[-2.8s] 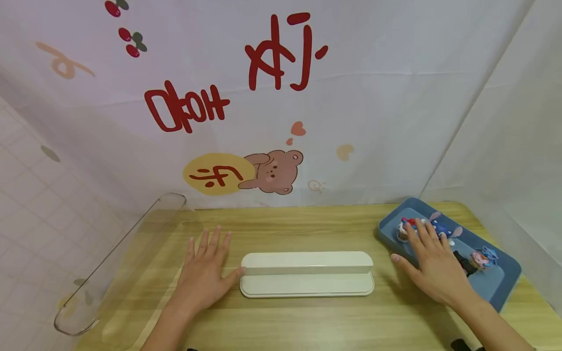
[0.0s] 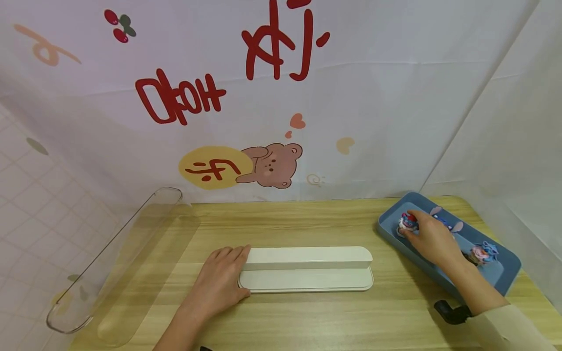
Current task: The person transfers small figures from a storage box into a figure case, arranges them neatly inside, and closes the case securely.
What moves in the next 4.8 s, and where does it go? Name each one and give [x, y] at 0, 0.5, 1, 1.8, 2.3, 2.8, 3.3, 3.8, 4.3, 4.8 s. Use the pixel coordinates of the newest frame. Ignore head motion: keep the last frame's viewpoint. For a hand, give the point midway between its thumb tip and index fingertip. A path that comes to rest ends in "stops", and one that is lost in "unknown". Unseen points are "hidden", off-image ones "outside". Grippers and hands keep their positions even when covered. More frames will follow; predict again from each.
cupcake figure with red cherries: [408, 223] [411, 222] [411, 216] [404, 216] [390, 219] [375, 225] [355, 229] [331, 234] [310, 239] [292, 248]
right hand: [407, 223] [411, 222] [410, 216] [404, 217] [392, 221] [376, 227] [355, 232] [329, 237] [310, 243] [291, 251]

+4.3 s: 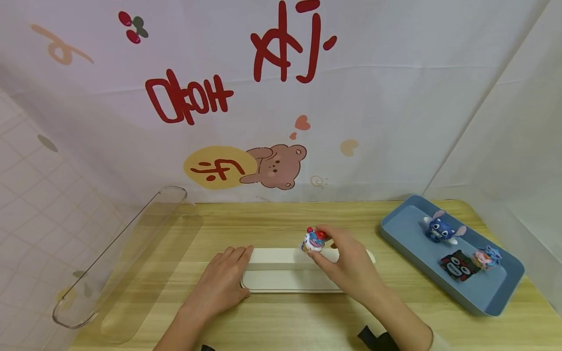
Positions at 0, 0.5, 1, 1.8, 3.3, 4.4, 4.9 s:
cupcake figure with red cherries: [313, 240] [296, 248] [278, 258] [265, 268] stops
right hand: [313, 244] [294, 252] [276, 262] [263, 272] [259, 273] [265, 269] [300, 245]

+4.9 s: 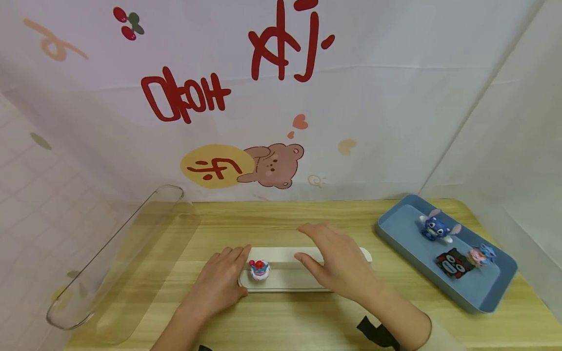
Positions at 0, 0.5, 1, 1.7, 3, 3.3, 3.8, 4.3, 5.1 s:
black square cartoon figure: [454, 263] [454, 263] [454, 263] [454, 263] [455, 262] [454, 261] [451, 259] [455, 254] [441, 241]
right hand: [298, 244] [350, 225] [406, 224] [453, 235] [458, 261] [458, 260] [453, 258] [457, 252] [442, 241]

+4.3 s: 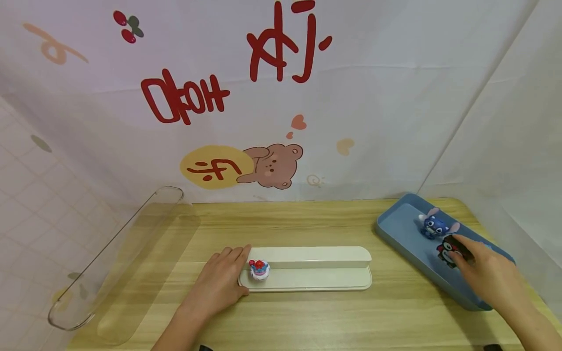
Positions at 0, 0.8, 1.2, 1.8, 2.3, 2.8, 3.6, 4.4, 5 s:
black square cartoon figure: [453, 252] [439, 239] [425, 232] [400, 226] [374, 230] [349, 236] [316, 249] [297, 261] [287, 267]
right hand: [456, 250] [441, 239] [427, 229] [405, 228] [377, 231] [350, 238] [315, 252] [296, 264] [285, 272]

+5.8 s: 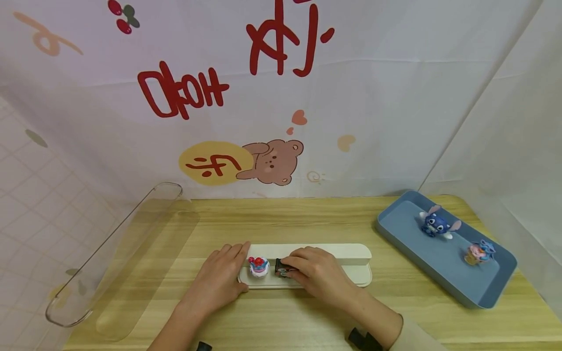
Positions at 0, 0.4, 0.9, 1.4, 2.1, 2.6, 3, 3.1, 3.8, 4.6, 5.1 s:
right hand: [284, 271] [285, 271] [285, 270] [286, 271] [325, 249] [362, 237] [390, 230] [401, 227] [434, 215] [439, 225] [436, 224]

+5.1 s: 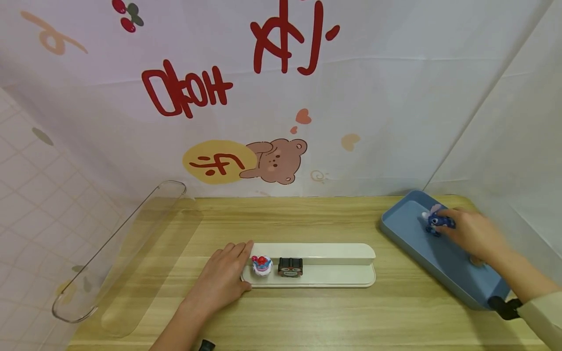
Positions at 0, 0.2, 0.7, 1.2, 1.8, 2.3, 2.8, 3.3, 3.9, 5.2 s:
blue big-eared Stitch figure: [440, 221] [438, 221] [433, 217] [438, 216] [445, 214] [447, 213] [448, 213] [444, 212] [425, 217] [374, 240]
right hand: [441, 224] [437, 223] [432, 218] [436, 217] [444, 216] [450, 215] [453, 217] [450, 215] [431, 223] [375, 245]

